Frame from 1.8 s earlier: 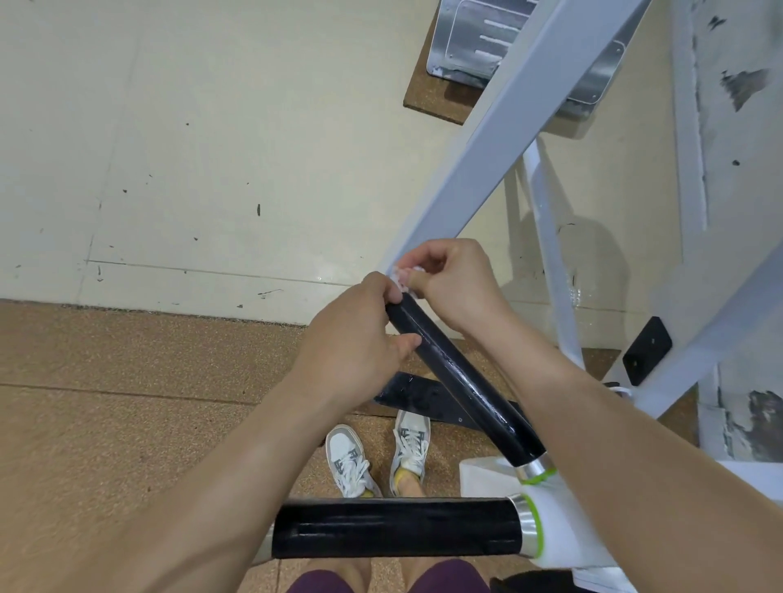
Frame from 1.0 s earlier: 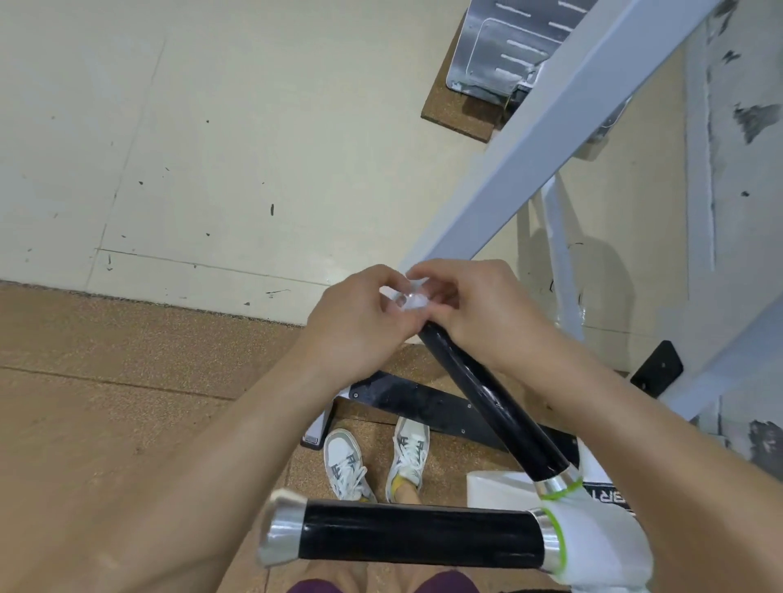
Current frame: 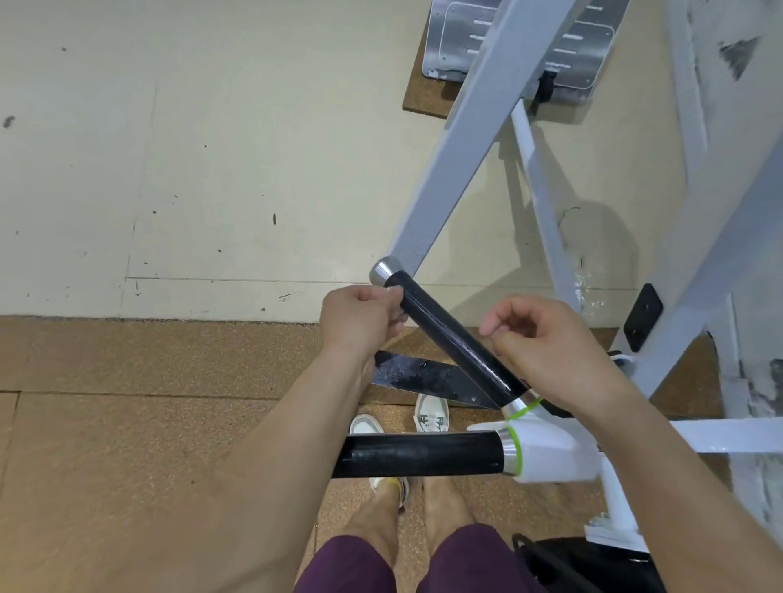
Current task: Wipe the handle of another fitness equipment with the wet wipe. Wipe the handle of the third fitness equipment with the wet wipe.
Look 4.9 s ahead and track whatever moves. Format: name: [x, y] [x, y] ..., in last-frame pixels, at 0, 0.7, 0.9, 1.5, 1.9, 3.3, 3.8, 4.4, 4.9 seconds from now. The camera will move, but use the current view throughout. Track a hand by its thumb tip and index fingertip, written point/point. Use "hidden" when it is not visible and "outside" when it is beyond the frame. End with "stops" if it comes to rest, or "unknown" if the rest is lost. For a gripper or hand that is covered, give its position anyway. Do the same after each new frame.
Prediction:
white wet wipe: [392, 304] [418, 329] [424, 333] [464, 360] [504, 393] hidden outside hidden hidden
left hand: [398, 293]/[394, 301] [415, 320]/[416, 327] [423, 321]/[421, 331] [468, 360]/[463, 373] [502, 402]/[490, 401] [529, 354]/[513, 355] unknown
right hand: [500, 333]/[478, 336] [495, 336]/[475, 341] [500, 338]/[480, 342] [520, 359]/[492, 355] [542, 389]/[515, 385] [585, 426]/[579, 379] outside unknown

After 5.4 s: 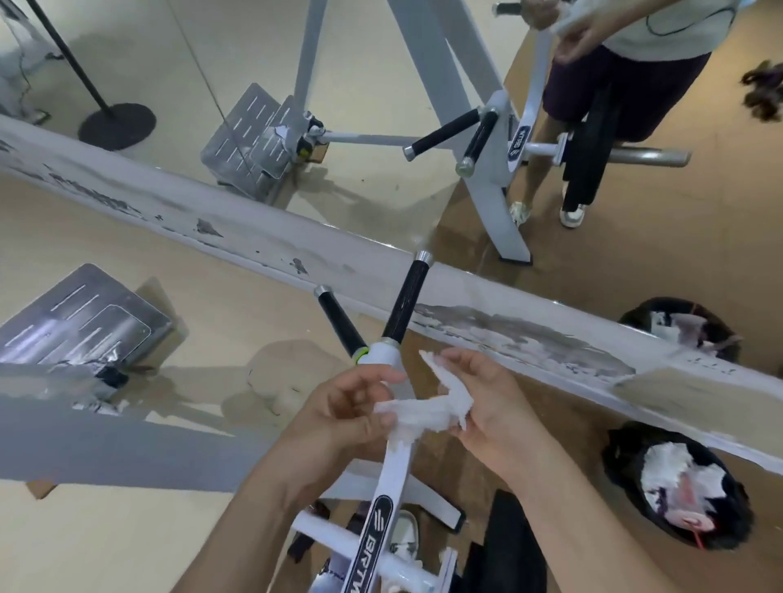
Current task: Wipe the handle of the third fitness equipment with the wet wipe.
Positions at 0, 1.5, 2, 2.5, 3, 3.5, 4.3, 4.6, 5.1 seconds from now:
white wet wipe: [432, 403] [380, 330] [384, 327] [401, 322] [393, 313] [398, 321] [405, 306] [404, 303] [410, 286]
left hand: [412, 426]/[409, 384] [376, 332]/[390, 320] [385, 330]/[395, 308] [401, 318]/[396, 319] [395, 316]/[401, 303] [387, 326]/[397, 310] [398, 325]/[404, 305] stops
right hand: [438, 367]/[434, 358] [388, 327]/[386, 332] [391, 326]/[383, 329] [402, 325]/[393, 312] [399, 315]/[394, 308] [390, 332]/[388, 309] [399, 307]/[392, 304] [401, 303]/[393, 303] [409, 284]/[402, 286]

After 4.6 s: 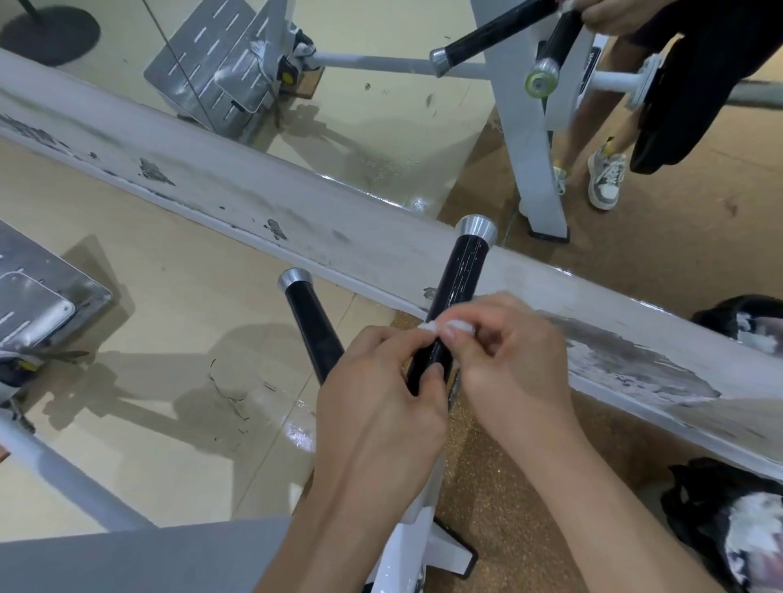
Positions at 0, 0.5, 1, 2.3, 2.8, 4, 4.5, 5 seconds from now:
white wet wipe: [450, 326] [458, 287] [459, 280] [460, 257] [486, 245] [469, 242] [451, 258] [442, 270]
left hand: [442, 360]/[454, 332] [439, 361]/[446, 336] [462, 341]/[457, 320] [447, 264]/[484, 242] [490, 227]/[491, 234] [466, 233]/[458, 235] [453, 258]/[452, 260] [443, 274]/[445, 275]
right hand: [440, 322]/[426, 325] [456, 283]/[443, 287] [459, 275]/[447, 276] [458, 255]/[442, 259] [494, 271]/[485, 228] [487, 272]/[483, 223] [479, 272]/[475, 227] [483, 293]/[474, 250]

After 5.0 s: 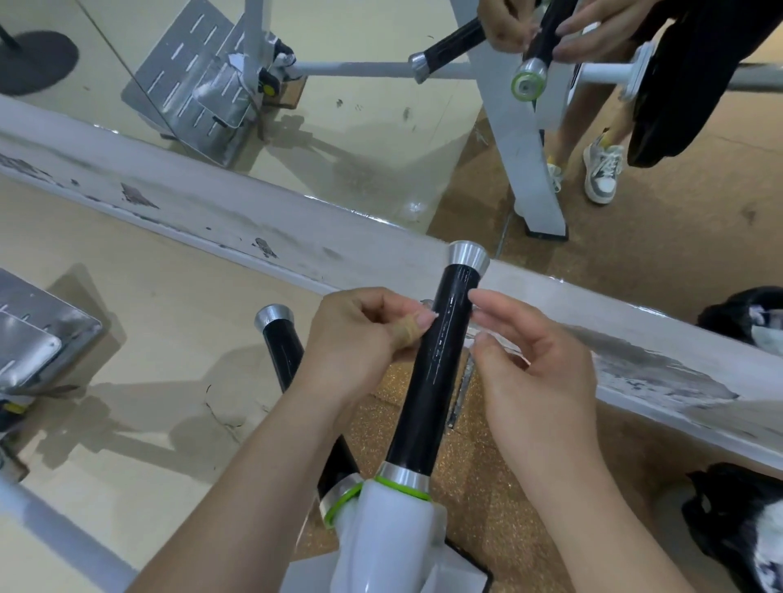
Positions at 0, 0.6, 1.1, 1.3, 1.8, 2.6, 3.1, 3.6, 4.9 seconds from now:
white wet wipe: [429, 308] [417, 345] [423, 340] [410, 365] [413, 391] [422, 452] [458, 488] [444, 455] [466, 354]
left hand: [431, 312]/[433, 313] [414, 349]/[416, 350] [409, 345]/[414, 353] [401, 364]/[411, 364] [372, 439]/[382, 439] [413, 522]/[451, 468] [442, 479]/[453, 473] [434, 435]/[440, 379] [448, 404]/[447, 395]
right hand: [477, 335]/[463, 290] [471, 365]/[453, 320] [475, 373]/[457, 329] [469, 386]/[449, 346] [449, 453]/[448, 446] [446, 483]/[435, 471] [444, 496]/[440, 513] [439, 458]/[450, 449] [460, 361]/[465, 352]

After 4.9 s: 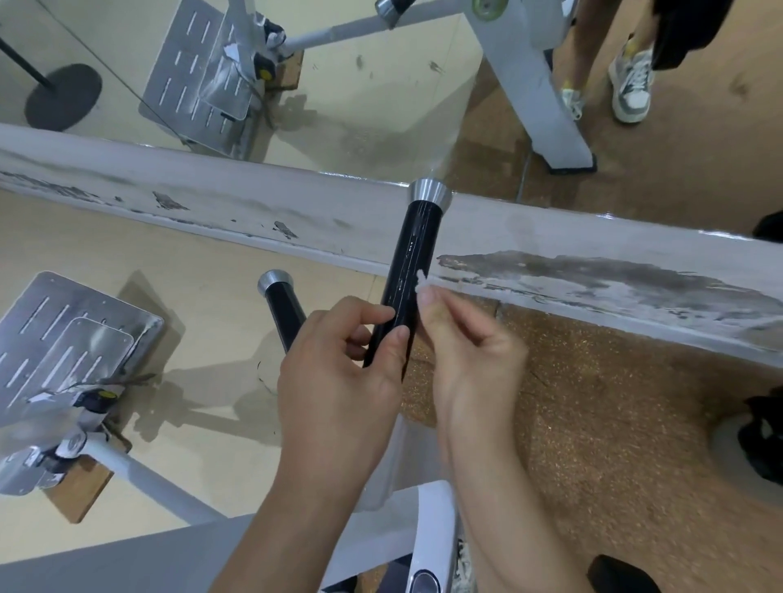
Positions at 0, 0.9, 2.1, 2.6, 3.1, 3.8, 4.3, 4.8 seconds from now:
white wet wipe: [422, 281] [435, 259] [439, 179] [458, 167] [447, 226] [433, 298] [421, 360] [397, 412]
left hand: [403, 327]/[400, 318] [423, 278]/[411, 264] [432, 251]/[402, 259] [431, 254]/[400, 259] [433, 254]/[404, 259] [411, 261]/[406, 269] [378, 313]/[395, 278] [374, 406]/[381, 387]
right hand: [416, 289]/[421, 280] [431, 263]/[437, 255] [449, 174]/[446, 165] [456, 172]/[446, 167] [446, 226]/[447, 214] [413, 277]/[396, 275] [419, 368]/[389, 383] [431, 416]/[392, 395]

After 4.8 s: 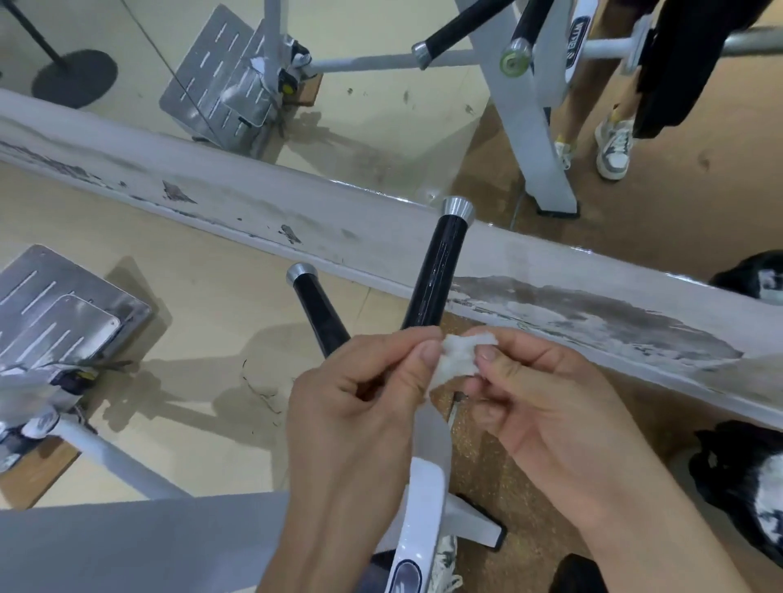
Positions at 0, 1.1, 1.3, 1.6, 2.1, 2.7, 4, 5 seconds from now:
white wet wipe: [458, 357] [334, 393] [324, 392] [332, 372] [337, 343] [322, 330] [296, 283] [286, 261]
left hand: [445, 348]/[452, 334] [341, 402]/[331, 372] [324, 378]/[314, 411] [326, 371]/[320, 345] [335, 343]/[340, 328] [323, 325]/[322, 323] [293, 289]/[291, 273] [282, 277]/[287, 255]
right hand: [479, 365]/[449, 348] [370, 385]/[355, 372] [335, 392]/[345, 393] [349, 361]/[334, 362] [346, 336]/[315, 315] [331, 322]/[306, 324] [289, 284]/[288, 277] [301, 261]/[295, 264]

